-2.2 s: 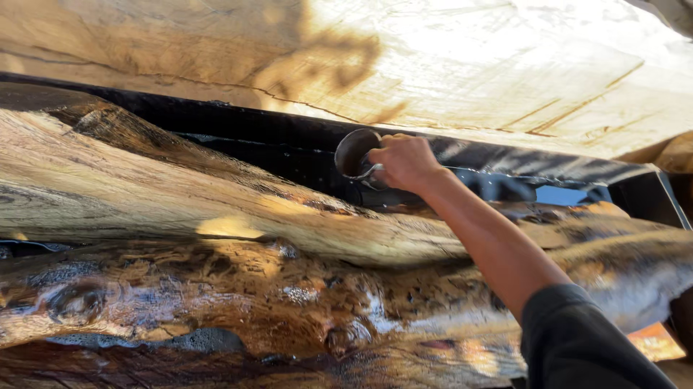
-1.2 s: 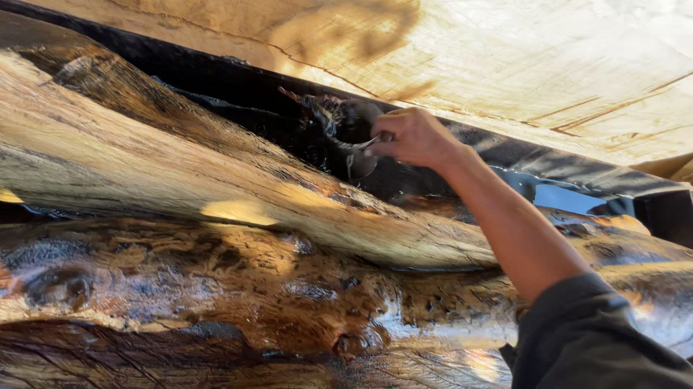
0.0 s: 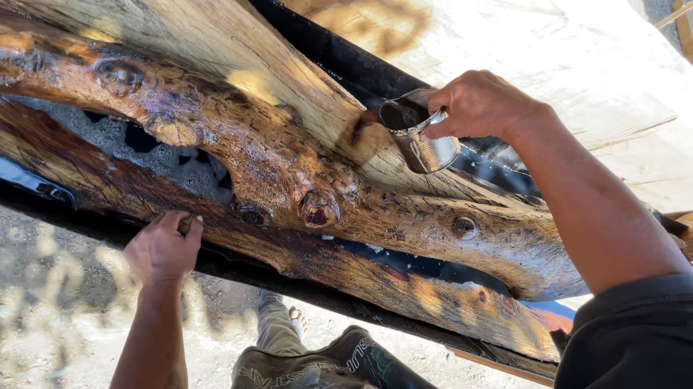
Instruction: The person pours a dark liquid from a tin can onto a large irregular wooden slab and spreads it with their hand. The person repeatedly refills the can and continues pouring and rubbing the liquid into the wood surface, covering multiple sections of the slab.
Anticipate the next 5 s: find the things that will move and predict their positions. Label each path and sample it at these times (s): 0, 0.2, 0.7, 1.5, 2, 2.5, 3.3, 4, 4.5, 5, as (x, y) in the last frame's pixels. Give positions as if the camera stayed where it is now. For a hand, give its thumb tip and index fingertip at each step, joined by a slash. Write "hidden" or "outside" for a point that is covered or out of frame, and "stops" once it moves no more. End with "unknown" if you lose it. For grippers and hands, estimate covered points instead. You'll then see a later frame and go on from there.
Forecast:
metal tin can with handle: (420, 132) (433, 134) (523, 173) (675, 206) outside (685, 300) (609, 275) (519, 265) (509, 265) (515, 264)
right hand: (423, 139)/(431, 117) (440, 144)/(448, 119) (529, 190)/(534, 172) (688, 232)/outside outside (676, 314)/(690, 289) (597, 287)/(614, 268) (507, 268)/(516, 252) (483, 259)/(496, 239) (486, 257)/(492, 233)

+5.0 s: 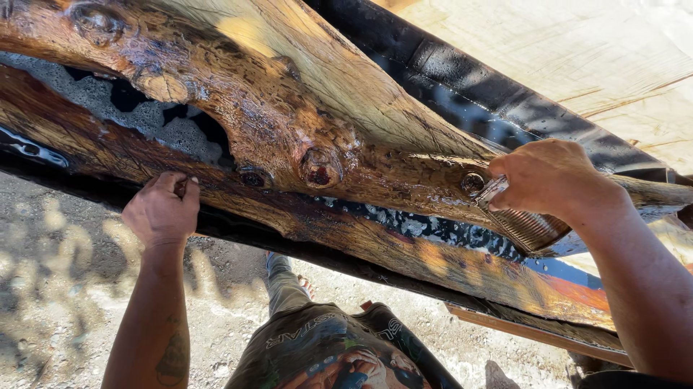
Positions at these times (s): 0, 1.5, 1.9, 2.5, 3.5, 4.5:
metal tin can with handle: (522, 214) hidden (340, 14) (461, 67) (371, 102) (677, 231)
right hand: (491, 208)/(499, 184) (318, 61)/(318, 58) (347, 28)/(358, 16) (464, 67)/(468, 43) (386, 101)/(398, 79) (687, 237)/outside

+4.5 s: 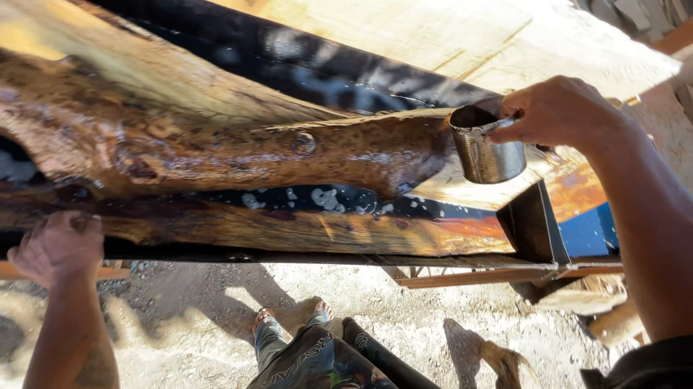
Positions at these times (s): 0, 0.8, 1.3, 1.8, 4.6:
metal tin can with handle: (487, 143) (547, 157) (553, 162) (585, 177) (589, 171)
left hand: (95, 220)/(81, 219) (211, 236)/(212, 234) (220, 228)/(216, 226) unknown
right hand: (489, 144)/(506, 108) (546, 158)/(555, 142) (550, 162)/(560, 147) (572, 178)/(586, 170) (591, 171)/(590, 164)

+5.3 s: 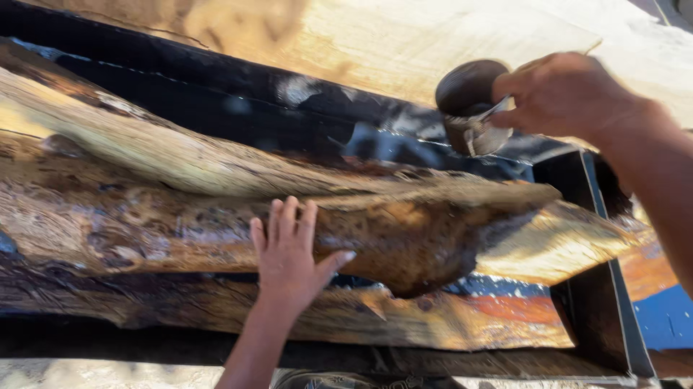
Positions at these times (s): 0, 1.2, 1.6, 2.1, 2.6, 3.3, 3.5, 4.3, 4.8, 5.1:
metal tin can with handle: (474, 108) (211, 107) (310, 83) (520, 142) (616, 172) (558, 222) (559, 225) (553, 260) (610, 371) (521, 323)
left hand: (349, 252)/(309, 198) (341, 268)/(337, 228) (330, 266)/(317, 215) (321, 253)/(307, 212) (305, 247)/(294, 211) (302, 244)/(290, 210) (303, 242)/(291, 209) (300, 236)/(288, 205) (377, 268)/(358, 206) (376, 268)/(366, 202)
right hand: (510, 123)/(503, 105) (229, 116)/(227, 107) (326, 96)/(333, 75) (540, 167)/(549, 139) (623, 194)/(639, 168) (547, 237)/(553, 206) (558, 241)/(567, 213) (555, 273)/(565, 250) (587, 366)/(597, 339) (517, 322)/(543, 305)

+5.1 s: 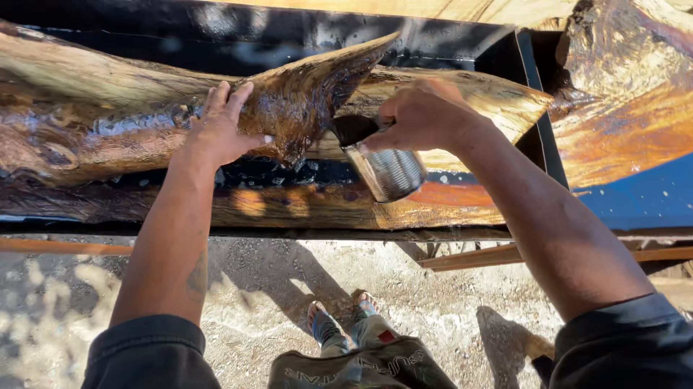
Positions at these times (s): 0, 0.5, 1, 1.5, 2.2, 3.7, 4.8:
metal tin can with handle: (379, 158) (444, 186) (388, 155) (485, 182) (490, 214) (450, 195) (447, 197)
left hand: (268, 143)/(247, 83) (272, 141)/(251, 84) (278, 135)/(259, 78) (282, 135)/(260, 77) (276, 135)/(257, 87) (273, 141)/(250, 86) (273, 143)/(253, 91)
right hand: (368, 152)/(403, 140) (443, 194)/(462, 180) (381, 154)/(386, 140) (491, 181)/(505, 164) (479, 231)/(477, 210) (444, 212)/(462, 197) (441, 210)/(465, 198)

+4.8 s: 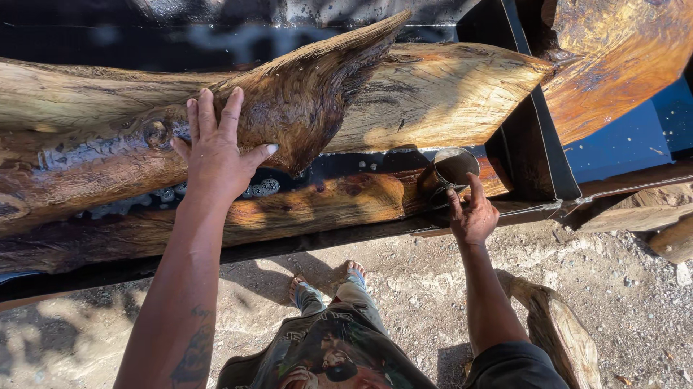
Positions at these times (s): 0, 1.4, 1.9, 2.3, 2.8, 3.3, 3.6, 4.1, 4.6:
metal tin can with handle: (450, 176) (450, 175) (449, 175) (449, 175) (449, 175) (450, 176) (449, 176) (448, 175) (519, 93)
right hand: (446, 190)/(468, 175) (446, 188)/(467, 173) (445, 189)/(466, 174) (444, 189)/(467, 174) (444, 189)/(467, 173) (444, 189)/(467, 173) (444, 188)/(467, 172) (450, 189)/(464, 179) (542, 120)/(555, 110)

